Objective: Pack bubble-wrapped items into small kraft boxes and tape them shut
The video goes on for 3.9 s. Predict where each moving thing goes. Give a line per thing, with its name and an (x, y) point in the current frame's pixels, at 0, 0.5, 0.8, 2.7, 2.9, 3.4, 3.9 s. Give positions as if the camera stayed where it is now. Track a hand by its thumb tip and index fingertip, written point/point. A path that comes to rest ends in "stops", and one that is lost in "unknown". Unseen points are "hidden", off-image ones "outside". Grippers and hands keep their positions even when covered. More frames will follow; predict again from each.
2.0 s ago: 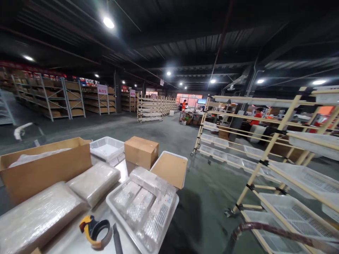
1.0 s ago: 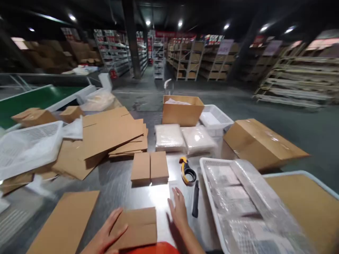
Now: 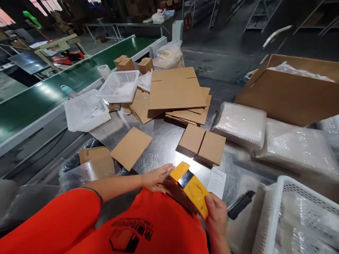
small kraft box: (177, 192) (172, 187) (173, 190) (174, 186) (173, 188) (177, 194) (178, 186)
left hand: (166, 196)/(175, 185) (160, 175)/(163, 175) (172, 171)/(170, 176) (161, 177)/(164, 170) (166, 192)/(169, 169) (167, 198)/(175, 164) (162, 189)/(173, 165)
right hand: (205, 194)/(203, 204) (199, 193)/(206, 207) (199, 193)/(207, 207) unknown

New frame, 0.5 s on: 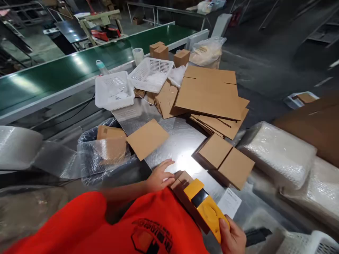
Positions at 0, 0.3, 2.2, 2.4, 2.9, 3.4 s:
yellow tape dispenser: (207, 207) (207, 206) hidden hidden (201, 200) hidden
small kraft box: (186, 196) (188, 201) (183, 192) (184, 194) (190, 204) (191, 196)
left hand: (176, 179)/(177, 179) (191, 180)/(187, 184) (171, 178)/(175, 171) (174, 195)/(182, 173) (178, 204)/(193, 172) (173, 193)/(189, 172)

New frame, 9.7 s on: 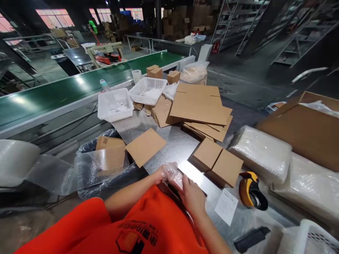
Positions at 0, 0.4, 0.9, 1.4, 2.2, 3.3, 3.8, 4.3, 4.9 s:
small kraft box: (180, 186) (183, 187) (185, 188) (186, 190) (184, 192) (184, 188) (183, 189) stops
bubble-wrapped item: (174, 176) (174, 183) (180, 189) (188, 193) (179, 187) hidden hidden hidden hidden
left hand: (175, 167)/(178, 171) (174, 166)/(178, 165) (174, 166)/(178, 168) (176, 167)/(178, 169) (176, 169)/(178, 169) (176, 199)/(181, 183) unknown
right hand: (183, 189)/(183, 178) (181, 190)/(180, 179) (176, 185)/(168, 176) (170, 183)/(165, 180) (185, 195)/(185, 195) unknown

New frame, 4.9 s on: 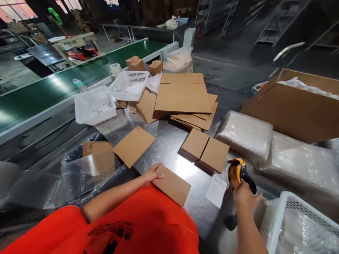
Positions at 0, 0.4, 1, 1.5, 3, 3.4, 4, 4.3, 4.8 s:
yellow tape dispenser: (240, 176) (196, 193) (179, 192) (175, 188) hidden (176, 189) (183, 197) (208, 223) (180, 187)
small kraft box: (171, 185) (174, 189) (168, 186) (167, 189) (171, 184) (169, 184) (174, 194) (177, 189) (160, 166)
left hand: (165, 177)/(164, 166) (171, 180)/(172, 169) (167, 167)/(166, 172) (169, 172)/(167, 176) (159, 183)/(165, 171) (163, 192)/(168, 164) (168, 191)/(179, 176) (167, 192)/(178, 175) (147, 165)/(161, 151)
right hand: (238, 185)/(235, 186) (211, 204)/(210, 211) (190, 200)/(195, 209) (188, 197)/(193, 208) unknown

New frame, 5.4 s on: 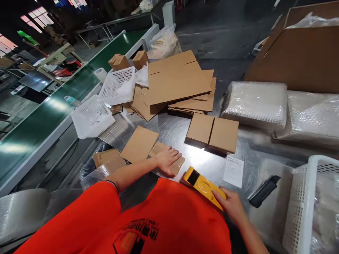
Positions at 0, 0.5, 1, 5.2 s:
yellow tape dispenser: (204, 188) (193, 175) (214, 177) (268, 150)
small kraft box: (167, 159) (167, 158) (173, 169) (178, 126)
small kraft box: (139, 145) (139, 145) (139, 145) (194, 177)
left hand: (174, 176)/(181, 155) (174, 175)/(183, 154) (185, 195)/(197, 168) (172, 169)/(172, 164)
right hand: (211, 188)/(219, 200) (195, 169)/(199, 176) (222, 171)/(227, 179) (212, 178)/(211, 165)

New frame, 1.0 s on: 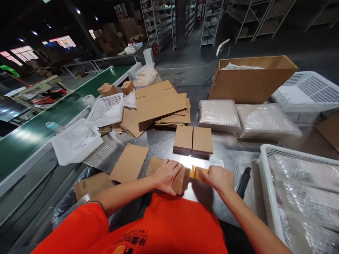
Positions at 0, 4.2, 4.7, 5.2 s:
yellow tape dispenser: (200, 174) (232, 144) stops
small kraft box: (166, 176) (166, 137) stops
small kraft box: (129, 163) (186, 184) (184, 189) (185, 188)
left hand: (180, 198)/(186, 170) (165, 174)/(165, 173) (174, 180)/(170, 168) (175, 180)/(171, 177)
right hand: (206, 168)/(212, 175) (200, 176)/(198, 167) (196, 185)/(199, 180) (196, 183)/(195, 178)

